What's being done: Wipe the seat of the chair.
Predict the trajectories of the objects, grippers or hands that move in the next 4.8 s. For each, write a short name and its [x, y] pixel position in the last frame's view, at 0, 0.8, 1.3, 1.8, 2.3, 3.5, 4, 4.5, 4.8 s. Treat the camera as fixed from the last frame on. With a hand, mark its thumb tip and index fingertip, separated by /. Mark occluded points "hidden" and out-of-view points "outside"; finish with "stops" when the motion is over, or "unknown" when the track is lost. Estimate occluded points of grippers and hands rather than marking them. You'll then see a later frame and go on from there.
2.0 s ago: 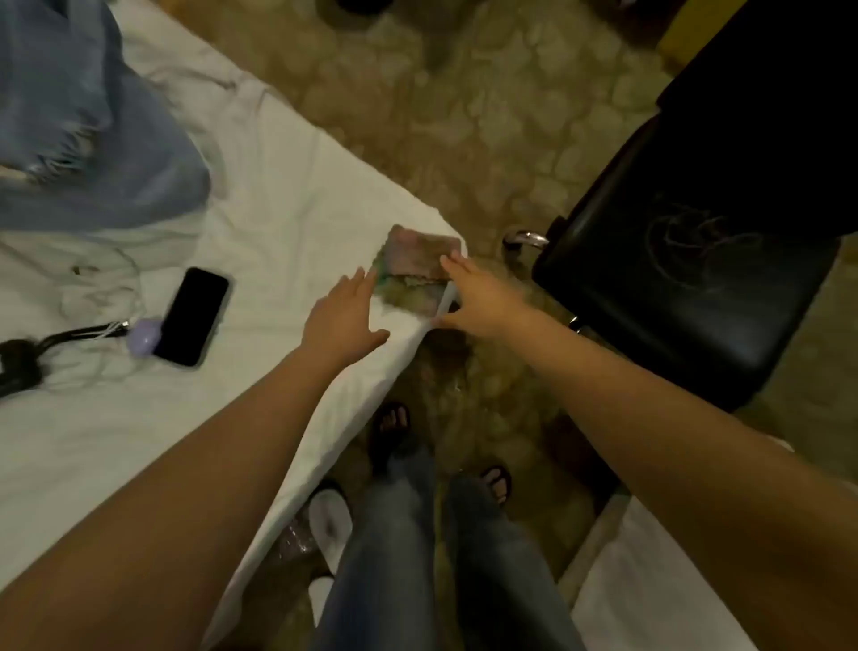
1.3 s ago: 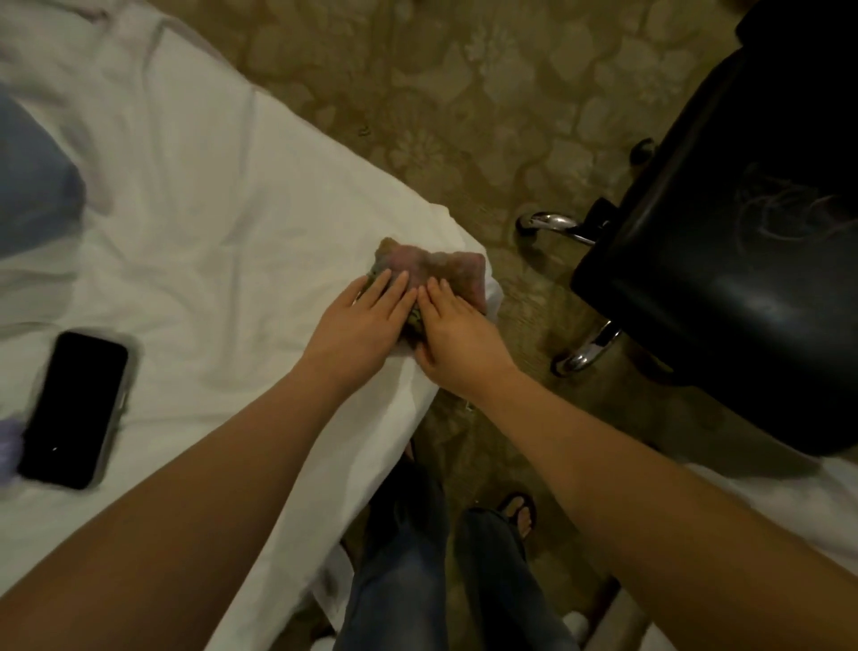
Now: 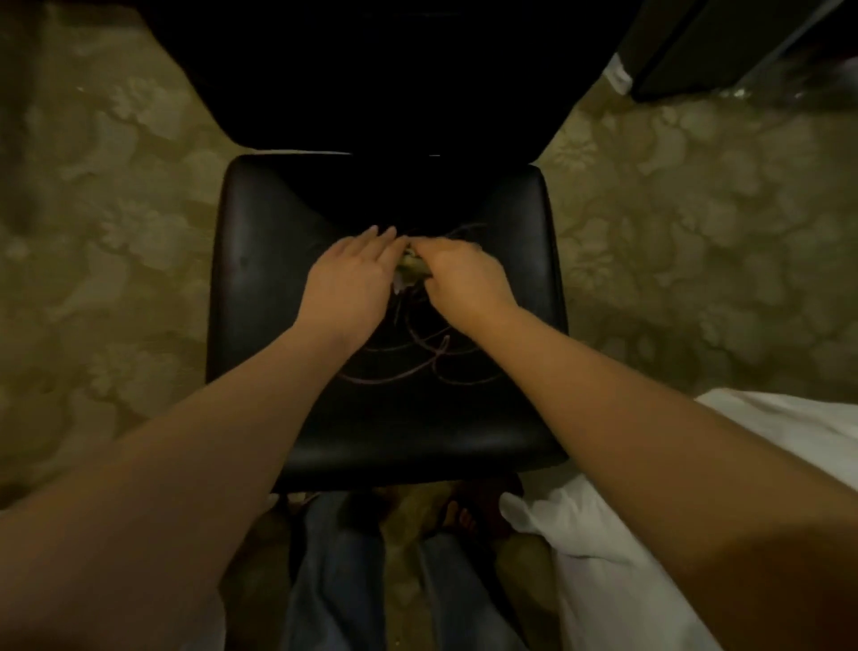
pink and green rag: [412, 267] [339, 357] [352, 352] [365, 331] [368, 318] [307, 307] [324, 337] [368, 364] [464, 333]
left hand: [378, 278]/[400, 228] [275, 267]/[266, 224] [295, 244]/[268, 216] [314, 245]/[278, 219] [307, 243]/[278, 219] [239, 318]/[226, 270] [263, 315]/[248, 272] [342, 314]/[327, 272] [347, 312]/[323, 286]
right hand: [430, 275]/[407, 232] [319, 393]/[314, 360] [328, 406]/[314, 362] [349, 377]/[331, 345] [346, 353]/[331, 318] [289, 349]/[268, 309] [294, 378]/[277, 328] [313, 404]/[314, 353] [421, 342]/[446, 294]

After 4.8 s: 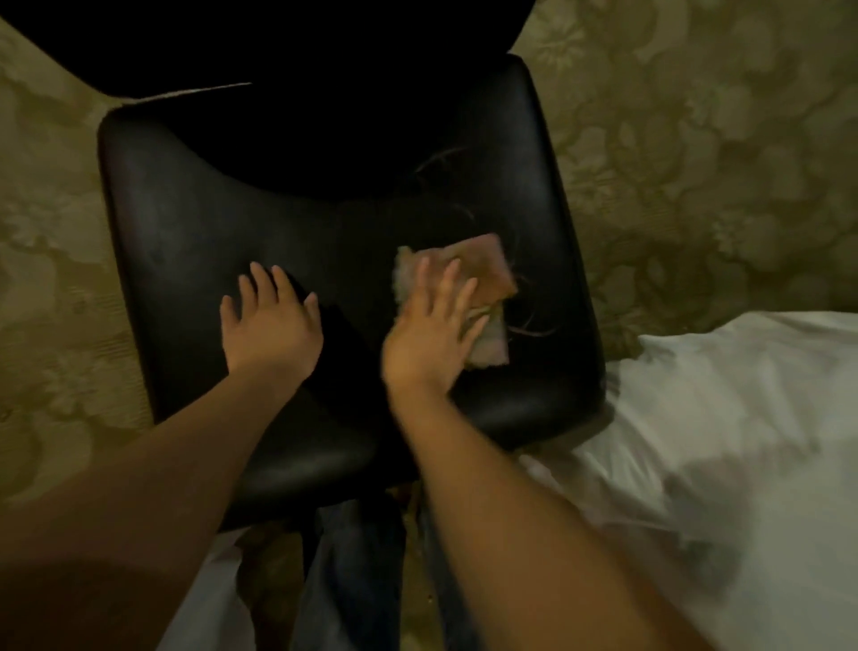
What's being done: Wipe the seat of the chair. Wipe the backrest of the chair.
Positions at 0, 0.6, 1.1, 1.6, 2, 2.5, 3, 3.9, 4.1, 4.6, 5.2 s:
pink and green rag: [459, 299] [396, 368] [444, 339] [426, 353] [430, 271] [447, 217] [454, 133] [347, 196] [290, 233] [336, 260] hidden
left hand: [306, 294]/[270, 263] [383, 248]/[339, 217] [385, 241]/[332, 228] [390, 246]/[336, 222] [369, 240]/[311, 153] [345, 281]/[285, 164] [345, 279]/[286, 162] [239, 342]/[126, 249] [236, 349]/[135, 249] [113, 190]/[9, 32] unknown
right hand: [406, 316]/[429, 252] [340, 399]/[326, 354] [409, 379]/[394, 317] [410, 392]/[386, 338] [404, 318]/[384, 271] [436, 259]/[402, 217] [426, 167]/[413, 108] [319, 223]/[309, 187] [268, 272]/[239, 223] [294, 298]/[276, 257] unknown

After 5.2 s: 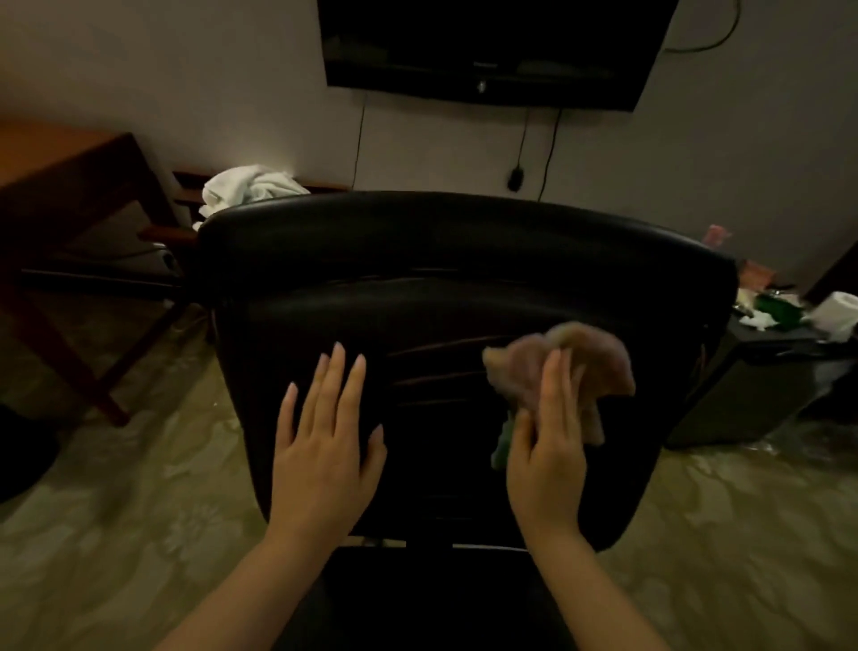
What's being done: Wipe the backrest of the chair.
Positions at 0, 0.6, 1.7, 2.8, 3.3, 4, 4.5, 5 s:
pink and green rag: [559, 383] [391, 363] [508, 336] [403, 528] [411, 535] [524, 407] [535, 459] [545, 510]
left hand: [380, 422]/[355, 357] [336, 340]/[326, 288] [334, 327]/[315, 286] [334, 455]/[326, 401] [348, 444]/[340, 391] [394, 422]/[372, 364] [431, 417]/[404, 355] [435, 422]/[409, 356]
right hand: [522, 404]/[564, 348] [331, 404]/[345, 348] [465, 369]/[483, 310] [394, 560]/[384, 540] [426, 567]/[418, 550] [487, 434]/[481, 400] unknown

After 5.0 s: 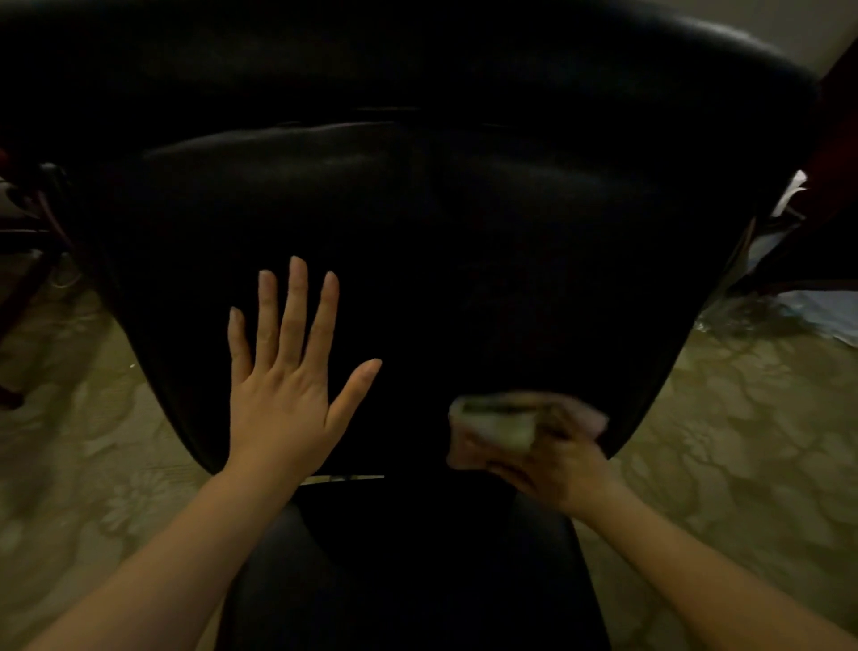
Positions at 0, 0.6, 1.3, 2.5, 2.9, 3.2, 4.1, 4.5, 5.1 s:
pink and green rag: [519, 430] [527, 304] [354, 238] [530, 124] [640, 133] [282, 110] [219, 123] [671, 153] [680, 326]
left hand: [375, 352]/[324, 266] [367, 359]/[327, 273] [186, 463]/[146, 378] outside outside outside outside outside [805, 85]/[762, 41]
right hand: [524, 519]/[479, 510] [509, 323]/[518, 272] [315, 316]/[274, 253] [471, 138]/[470, 125] [608, 149]/[610, 126] [185, 141]/[197, 148] [119, 177]/[119, 164] [637, 166]/[646, 141] [719, 285]/[700, 267]

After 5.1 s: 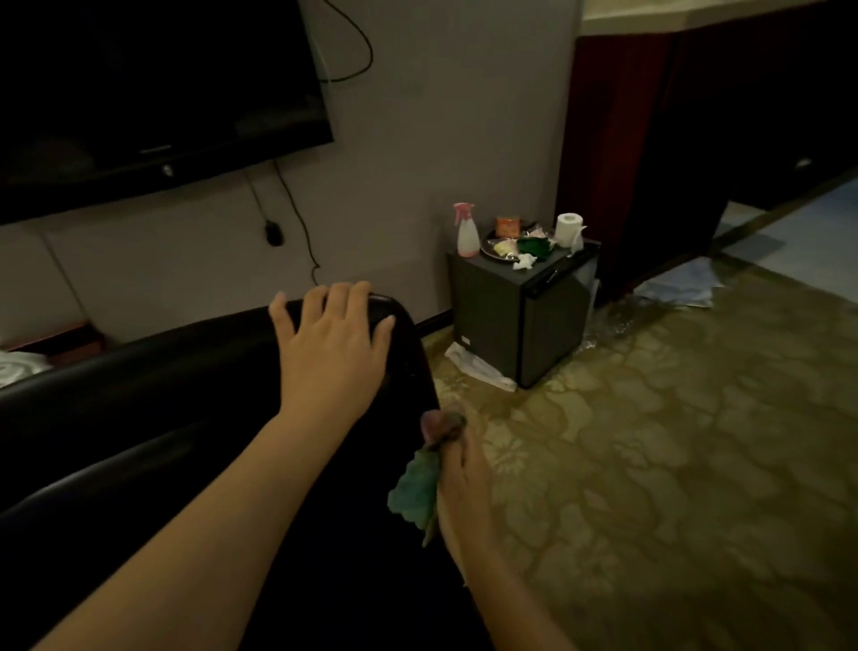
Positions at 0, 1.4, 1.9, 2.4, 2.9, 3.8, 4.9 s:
pink and green rag: [429, 466] [399, 430] [55, 482] outside outside outside [200, 530]
left hand: [386, 311]/[362, 282] [311, 325]/[309, 281] outside outside outside outside outside
right hand: [441, 423]/[427, 410] [402, 406]/[390, 393] [3, 528]/[33, 486] outside outside outside [153, 569]/[167, 495]

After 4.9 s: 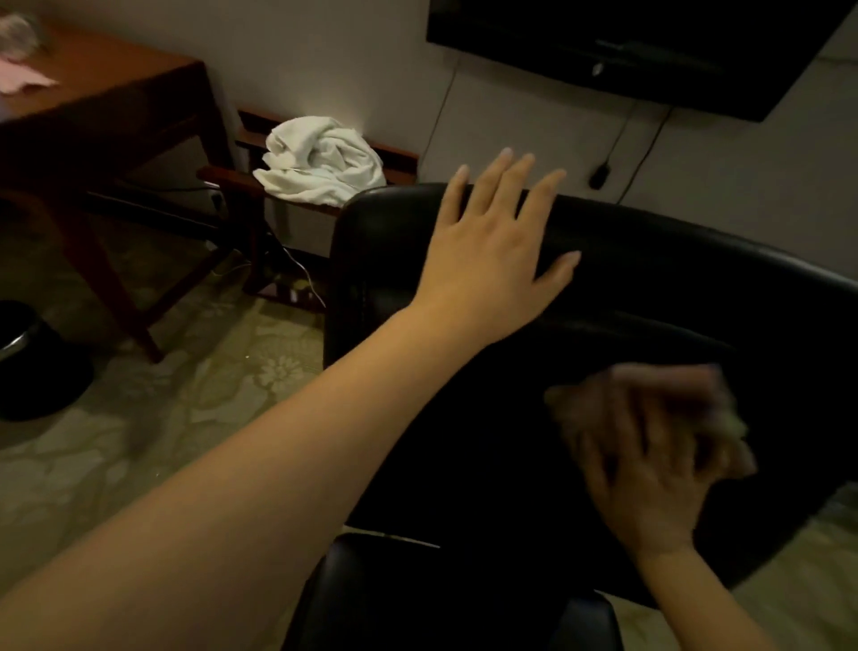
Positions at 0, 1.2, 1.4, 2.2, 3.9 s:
pink and green rag: [650, 423] [444, 491] [575, 528] [670, 444] outside
left hand: [578, 242]/[561, 151] [611, 252]/[560, 189] [615, 251]/[564, 183] [617, 252]/[567, 181] outside/[410, 634]
right hand: [592, 420]/[615, 369] [458, 504]/[433, 483] [585, 537]/[555, 487] [633, 463]/[642, 417] outside

